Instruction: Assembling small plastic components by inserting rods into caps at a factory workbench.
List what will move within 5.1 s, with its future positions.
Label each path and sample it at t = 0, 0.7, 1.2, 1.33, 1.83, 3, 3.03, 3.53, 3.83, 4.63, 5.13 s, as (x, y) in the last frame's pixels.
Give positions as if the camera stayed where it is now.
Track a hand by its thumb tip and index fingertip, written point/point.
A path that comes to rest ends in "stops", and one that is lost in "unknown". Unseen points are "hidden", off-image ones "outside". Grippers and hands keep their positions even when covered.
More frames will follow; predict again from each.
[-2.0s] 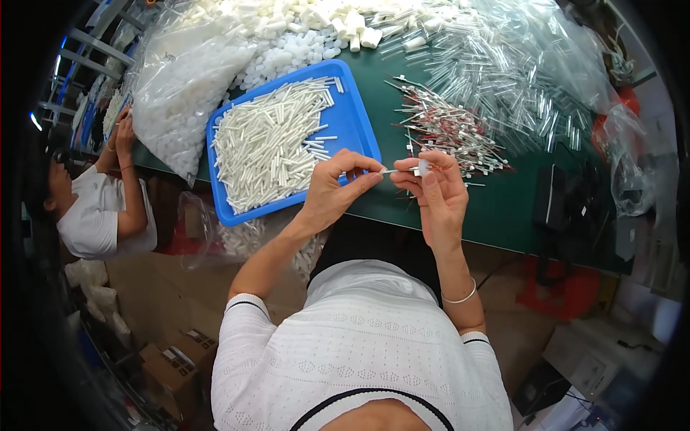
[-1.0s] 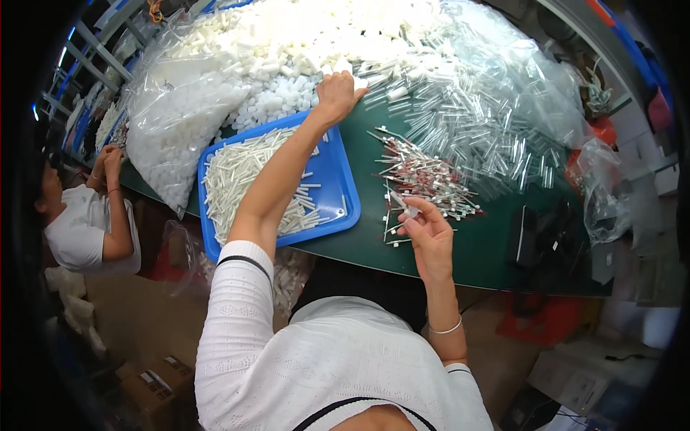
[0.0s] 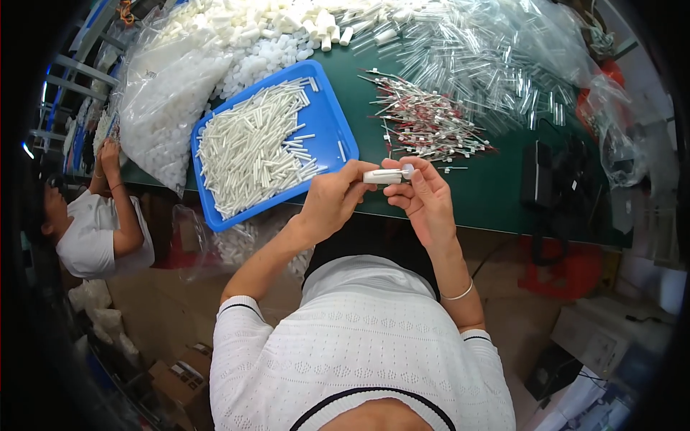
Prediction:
translucent white plastic cap: (408, 170) (386, 173) (404, 178) (408, 179) (428, 184) (389, 214) (388, 216) (382, 219) (386, 220) (380, 204) (380, 211)
white foam cylinder: (382, 178) (366, 165) (403, 154) (398, 163) (401, 175) (374, 214) (375, 216) (368, 221) (375, 220) (379, 225) (377, 232)
clear plastic tube: hidden hidden hidden hidden (380, 175) (372, 214) (373, 216) (366, 222) (374, 220) (379, 226) (377, 232)
left hand: (367, 183)/(373, 170) (365, 169)/(366, 157) (368, 55)/(365, 52) (366, 50)/(358, 45) (385, 185)/(397, 170) (381, 226)/(378, 214) (380, 227)/(377, 213) (380, 230)/(377, 212) (375, 228)/(376, 212) (368, 204)/(397, 215) (369, 212)/(391, 227)
right hand: (419, 171)/(403, 161) (387, 181)/(385, 161) (409, 161)/(411, 148) (407, 169)/(409, 156) (408, 183)/(411, 171) (391, 224)/(389, 207) (390, 225)/(388, 209) (386, 226)/(380, 213) (388, 225)/(382, 209) (380, 243)/(389, 202) (379, 246)/(386, 209)

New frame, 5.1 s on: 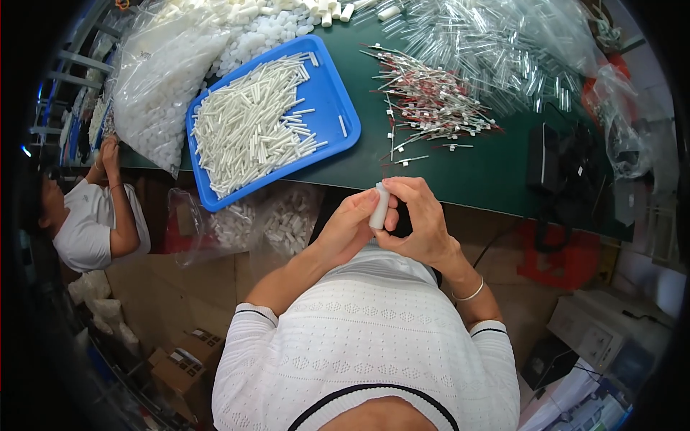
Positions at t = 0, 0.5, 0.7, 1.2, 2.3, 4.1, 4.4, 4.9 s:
translucent white plastic cap: (382, 187) (355, 202) hidden hidden hidden hidden hidden hidden
white foam cylinder: (378, 210) (354, 220) (298, 221) hidden hidden hidden hidden hidden
clear plastic tube: (378, 210) (354, 220) (298, 221) hidden hidden hidden hidden hidden
thin wire rod with white plug: (406, 162) (406, 162) (400, 150) (454, 149) (392, 152) (378, 164) stops
left hand: (370, 189)/(394, 205) (347, 204)/(367, 209) (303, 222)/(303, 212) (290, 64)/(291, 63) (315, 32)/(313, 29) (351, 150)/(362, 143) (343, 147)/(360, 133) (340, 147)/(355, 136)
right hand: (381, 225)/(389, 184) (357, 240)/(360, 191) (403, 183)/(398, 164) (452, 153)/(448, 148) (398, 157)/(392, 161) (384, 174)/(388, 181) (384, 178)/(387, 187) (381, 175)/(387, 178)

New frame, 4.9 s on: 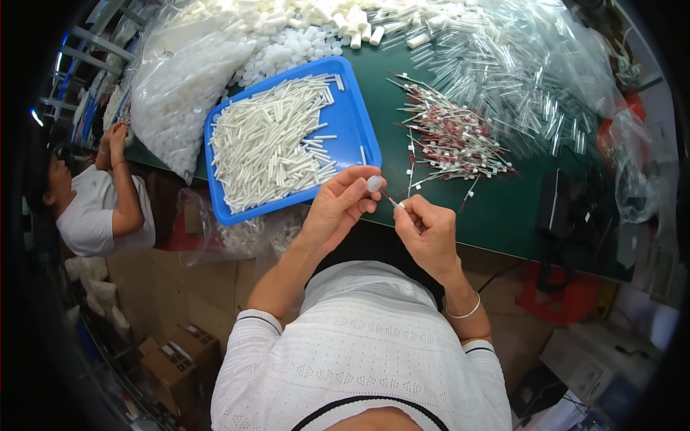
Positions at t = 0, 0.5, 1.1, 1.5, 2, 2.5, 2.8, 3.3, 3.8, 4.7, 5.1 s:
thin wire rod with white plug: (398, 205) (398, 208) (392, 205) (391, 217) (403, 197) (421, 170) (416, 172) (426, 171) (408, 196) (440, 170) (454, 176)
translucent white plastic cap: (374, 184) (378, 188) (383, 201) (384, 205) (414, 194) (434, 169) (429, 170) (440, 171) (417, 193) (446, 167) (463, 175)
thin white sleeve: hidden hidden hidden hidden hidden (408, 171) (400, 171) (407, 174) (403, 198) (431, 174) (440, 173)
left hand: (360, 181)/(376, 170) (368, 189)/(379, 176) (378, 206)/(382, 192) (385, 216)/(385, 198) (365, 148)/(358, 148) (402, 182)/(407, 172) (390, 176)/(395, 170) (398, 180)/(397, 176) (395, 207)/(394, 200) (364, 25)/(347, 21) (402, 124)/(396, 130)
right hand: (397, 211)/(402, 216) (400, 214)/(407, 219) (390, 210)/(391, 206) (390, 206)/(383, 199) (417, 198)/(411, 185) (438, 174)/(437, 155) (432, 174)/(432, 157) (442, 175)/(441, 156) (417, 194)/(418, 191) (441, 175)/(447, 156) (464, 178)/(464, 166)

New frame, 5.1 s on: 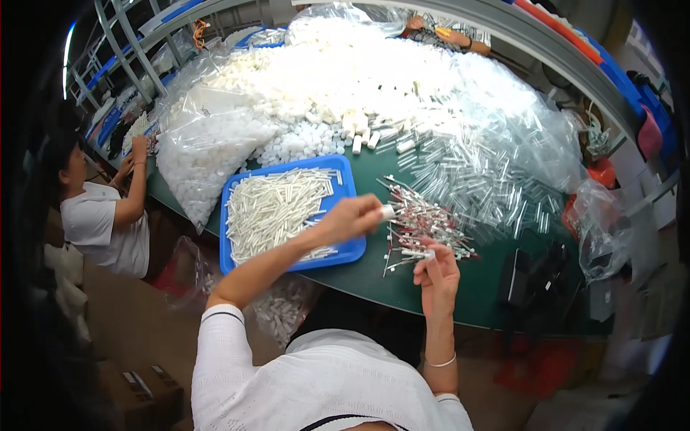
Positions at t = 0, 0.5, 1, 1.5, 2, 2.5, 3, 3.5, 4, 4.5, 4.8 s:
thin wire rod with white plug: (422, 255) (395, 260) (390, 259) hidden hidden hidden hidden hidden hidden hidden hidden
translucent white plastic cap: (429, 254) (403, 261) (397, 260) (393, 265) (416, 266) (439, 266) (415, 288) (388, 311) (380, 316) (378, 317) (377, 291)
thin white sleeve: (411, 253) (385, 257) (380, 259) hidden hidden hidden hidden hidden hidden hidden hidden
white foam cylinder: (385, 212) (381, 266) (377, 266) (376, 265) (394, 251) (425, 255) (387, 288) (377, 309) (367, 314) (369, 325) (369, 306)
clear plastic tube: hidden hidden hidden hidden hidden (396, 164) (371, 285) (373, 309) (365, 314) (367, 326) (369, 306)
left hand: (383, 214)/(379, 219) (372, 272)/(375, 268) (368, 276)/(372, 259) (366, 272)/(370, 256) (388, 247)/(395, 243) (400, 176)/(392, 167) (377, 294)/(385, 280) (371, 304)/(368, 308) (371, 324)/(370, 315) (374, 318)/(369, 337) (366, 285)/(374, 318)
right hand: (430, 257)/(430, 248) (409, 262)/(402, 255) (402, 261)/(396, 254) (391, 268)/(393, 260) (398, 261)/(403, 248) (428, 264)/(433, 250) (396, 295)/(396, 284) (386, 312)/(389, 309) (382, 319)/(379, 309) (376, 318)/(369, 313) (375, 319)/(391, 284)

